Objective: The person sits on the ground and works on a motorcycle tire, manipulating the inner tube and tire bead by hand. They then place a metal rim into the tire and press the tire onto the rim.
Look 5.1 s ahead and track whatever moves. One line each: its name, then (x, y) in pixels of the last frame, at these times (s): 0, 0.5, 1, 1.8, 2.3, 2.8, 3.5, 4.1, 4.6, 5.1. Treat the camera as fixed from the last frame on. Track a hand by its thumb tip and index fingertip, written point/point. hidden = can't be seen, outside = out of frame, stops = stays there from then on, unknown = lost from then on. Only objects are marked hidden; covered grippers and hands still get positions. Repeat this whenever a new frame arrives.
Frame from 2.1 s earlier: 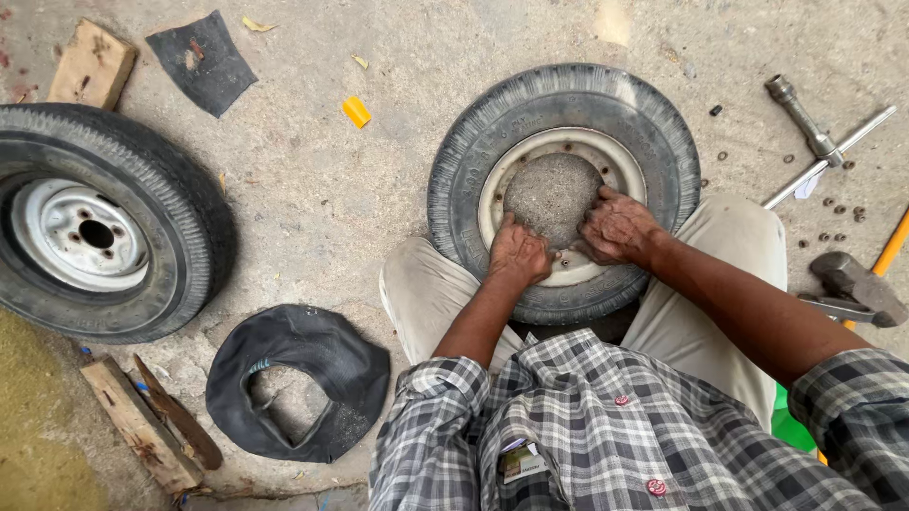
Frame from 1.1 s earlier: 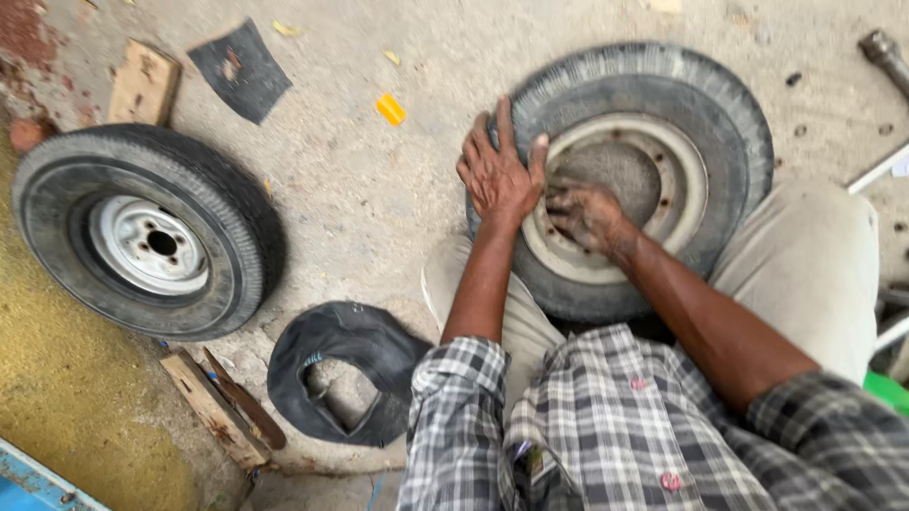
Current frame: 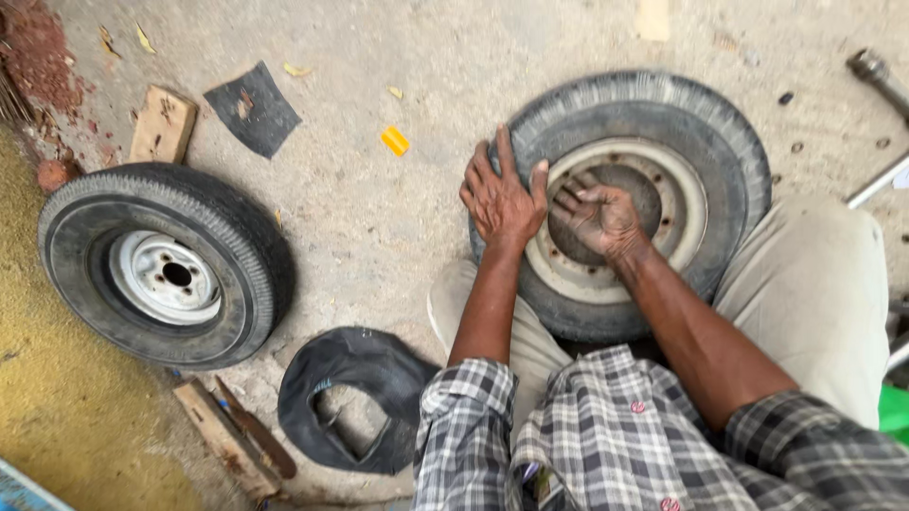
rusty metal rim half with hub: hidden hidden hidden hidden hidden hidden outside outside outside (840, 85)
left hand: (543, 151)/(497, 112) (544, 147)/(498, 109) (550, 148)/(504, 111) (537, 139)/(492, 102) (529, 146)/(484, 108) (636, 188)/(640, 185) (616, 138)/(610, 129) (542, 149)/(471, 112) (552, 156)/(485, 112) (543, 165)/(479, 119)
right hand: (582, 179)/(565, 152) (612, 172)/(606, 153) (636, 165)/(639, 158) (542, 224)/(545, 222) (598, 236)/(621, 222) (718, 164)/(705, 99) (730, 144)/(707, 90) outside unknown

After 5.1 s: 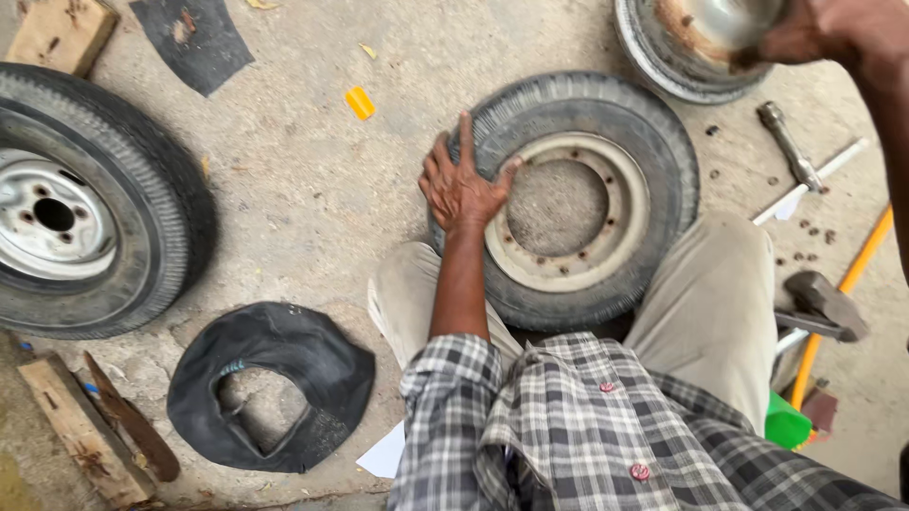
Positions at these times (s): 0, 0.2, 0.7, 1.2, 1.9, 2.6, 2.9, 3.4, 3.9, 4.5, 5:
worn tire with beige rim ring: (564, 203) (564, 203) (564, 203) (563, 190) (600, 225) (582, 247) (562, 241) (599, 261) (587, 240) (584, 239) (566, 223)
rusty metal rim half with hub: (798, 104) (805, 147) (899, 320) (771, 321) (564, 242) stops
left hand: (516, 165)/(460, 111) (512, 152)/(457, 98) (632, 333)/(637, 253) (626, 320)/(632, 188) (657, 368)/(683, 240) (445, 257)/(407, 247) (426, 256)/(410, 249) (520, 270)/(430, 266) (503, 250)/(421, 258) (498, 245)/(422, 257) (475, 247)/(406, 246)

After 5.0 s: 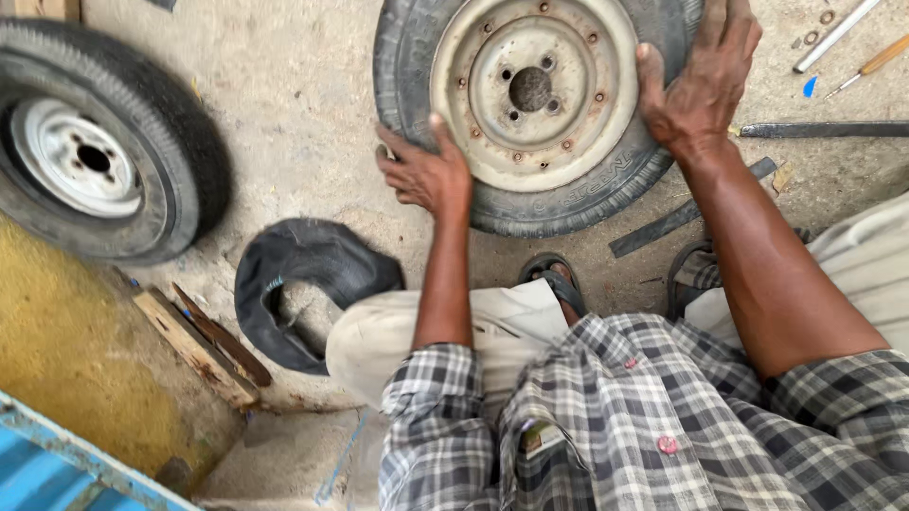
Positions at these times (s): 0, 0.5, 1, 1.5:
left hand: (443, 128)/(376, 135) (466, 142)/(408, 145) (465, 152)/(413, 157) (454, 169)/(410, 171)
right hand: (645, 69)/outside (604, 108)/(669, 38) outside (711, 57)/(701, 62)

